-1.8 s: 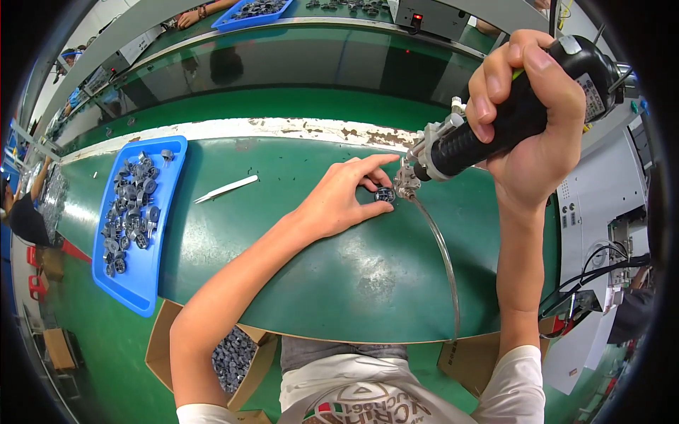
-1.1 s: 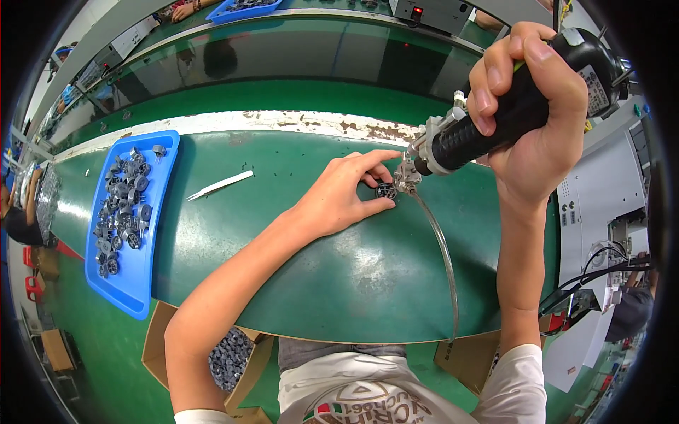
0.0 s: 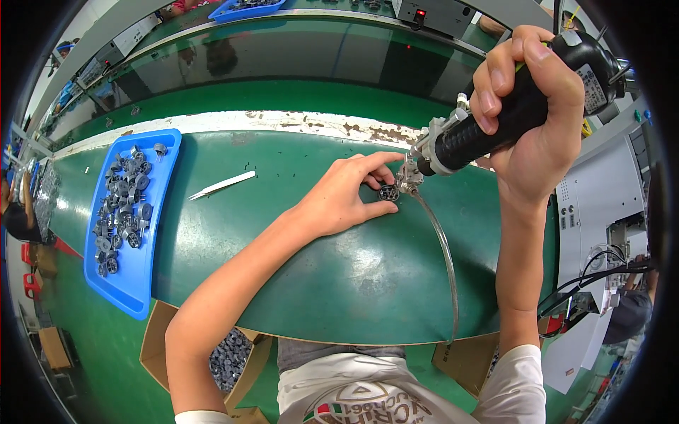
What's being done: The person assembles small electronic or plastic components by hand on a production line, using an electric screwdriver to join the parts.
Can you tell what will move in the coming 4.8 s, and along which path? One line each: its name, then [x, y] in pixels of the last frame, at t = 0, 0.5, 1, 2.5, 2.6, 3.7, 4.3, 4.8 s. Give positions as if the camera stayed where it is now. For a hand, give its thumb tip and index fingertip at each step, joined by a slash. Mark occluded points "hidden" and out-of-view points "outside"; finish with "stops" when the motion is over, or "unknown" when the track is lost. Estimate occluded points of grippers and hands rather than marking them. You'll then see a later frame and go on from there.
black electric screwdriver: [506, 116] [507, 115] [508, 115] [517, 130] [517, 131] [522, 134] stops
left hand: [390, 207]/[400, 157] [384, 194]/[399, 162] [385, 193]/[397, 163] [389, 188]/[385, 185] stops
right hand: [549, 50]/[515, 53] [548, 49]/[516, 55] [555, 50]/[519, 52] [608, 86]/[572, 62] [606, 85]/[569, 61] [615, 98]/[579, 67] [620, 99]/[587, 69] [617, 97]/[585, 70]

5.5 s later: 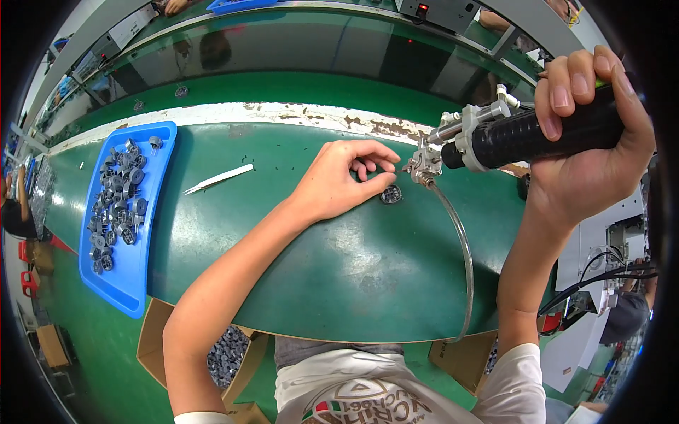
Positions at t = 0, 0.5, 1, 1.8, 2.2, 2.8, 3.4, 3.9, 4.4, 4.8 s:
black electric screwdriver: [536, 134] [510, 132] [496, 129] [562, 141] [537, 140] [505, 135] [505, 135] [503, 135] [494, 119] [552, 155]
small round dark plastic component: [392, 194] [393, 193] [393, 193] [398, 190] [390, 189] [391, 188] [392, 188] [392, 188] [396, 187] [335, 180]
left hand: [390, 178]/[391, 163] [374, 207]/[379, 194] [374, 204]/[380, 195] [388, 202]/[380, 198] [378, 201]/[383, 190] [379, 200]/[381, 192] [381, 200]/[382, 191] [381, 200]/[382, 193] [384, 200]/[385, 191] [323, 195]/[321, 186]
right hand: [626, 99]/[594, 67] [602, 81]/[564, 53] [588, 71]/[545, 46] unknown

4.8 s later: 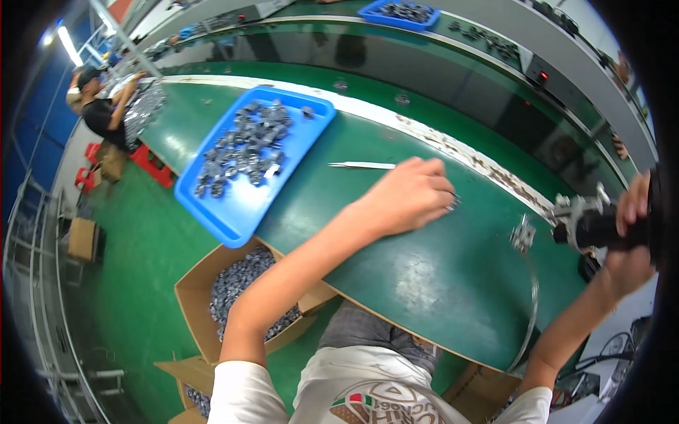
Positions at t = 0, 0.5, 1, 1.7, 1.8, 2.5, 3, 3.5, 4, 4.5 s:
black electric screwdriver: [605, 226] [604, 207] [614, 208] [579, 200] [578, 200] [577, 199] [604, 222] [582, 204] [576, 200] [574, 189]
small round dark plastic component: [402, 100] [402, 100] [443, 117] [493, 226] [493, 227] [493, 226] [497, 228] stops
left hand: [441, 209]/[442, 202] [358, 133]/[356, 122] [445, 129]/[436, 116] [488, 240]/[481, 221] [488, 240]/[482, 221] [489, 239]/[482, 221] [488, 240]/[493, 224] [487, 241]/[506, 209] stops

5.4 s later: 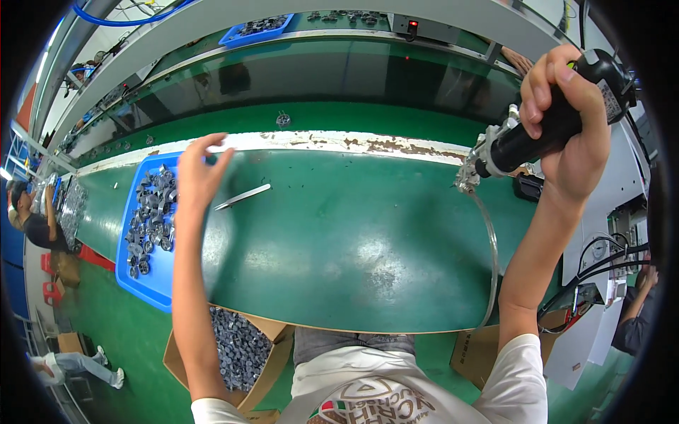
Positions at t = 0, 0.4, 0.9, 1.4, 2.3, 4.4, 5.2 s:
black electric screwdriver: [543, 129] [539, 123] [501, 149] [452, 151] [500, 149] [456, 149] [462, 129]
small round dark plastic component: [283, 120] [290, 116] [395, 210] [398, 209] [389, 204] [390, 206] [219, 187]
left hand: [233, 150]/[223, 135] [305, 122]/[291, 116] [395, 224]/[396, 204] [398, 223]/[394, 205] [404, 223]/[381, 198] [405, 222]/[377, 200] [241, 189]/[221, 180]
right hand: [564, 67]/[551, 78] [566, 69]/[547, 78] [558, 90]/[536, 99] [493, 67]/[480, 89] [572, 83]/[535, 74] [488, 73]/[470, 80] unknown

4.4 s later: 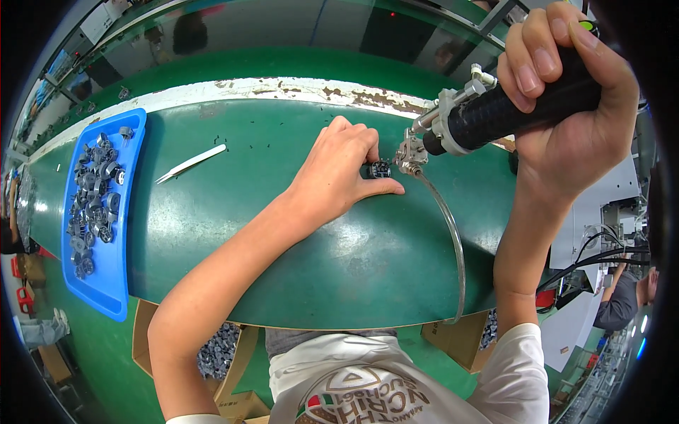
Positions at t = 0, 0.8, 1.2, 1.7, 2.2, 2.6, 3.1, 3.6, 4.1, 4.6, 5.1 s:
black electric screwdriver: [511, 107] [504, 85] [501, 77] [509, 94] [550, 104] [555, 99] [558, 91] [587, 175] [520, 37] [542, 116] [519, 52]
small round dark plastic component: [379, 170] [168, 144] hidden hidden hidden hidden hidden hidden hidden hidden hidden
left hand: [394, 190]/[362, 162] [188, 151]/[161, 142] [118, 231]/[88, 218] [298, 334]/[291, 321] [307, 324]/[309, 314] [288, 264]/[283, 242] [289, 255]/[282, 238] unknown

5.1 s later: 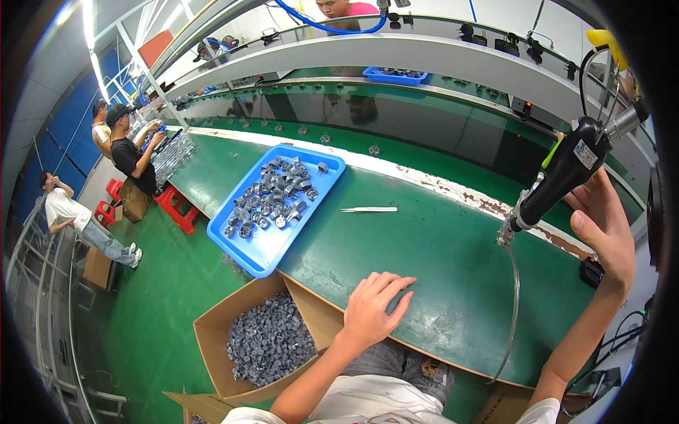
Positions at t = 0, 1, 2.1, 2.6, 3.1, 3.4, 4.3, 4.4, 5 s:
black electric screwdriver: [560, 177] [558, 191] [560, 178] [552, 181] [561, 173] [564, 172] [579, 176] [583, 177] [594, 176]
small round dark plastic component: [373, 149] [373, 149] [373, 149] [373, 149] [373, 149] [373, 149] [373, 149] [373, 149] [454, 167]
left hand: [409, 294]/[412, 281] [408, 293]/[411, 282] [407, 293]/[410, 284] [406, 294]/[410, 285] [406, 293]/[410, 285] [405, 293]/[409, 285] [406, 275]/[408, 268] [412, 236]/[415, 226] [435, 172]/[436, 170]
right hand: [573, 214]/[576, 144] [575, 226]/[566, 144] [548, 186]/[548, 156] [535, 188]/[523, 168] [537, 165]/[533, 164] [546, 154]/[541, 156] [562, 153]/[554, 154] [564, 154]/[556, 155] [574, 151]/[568, 159]

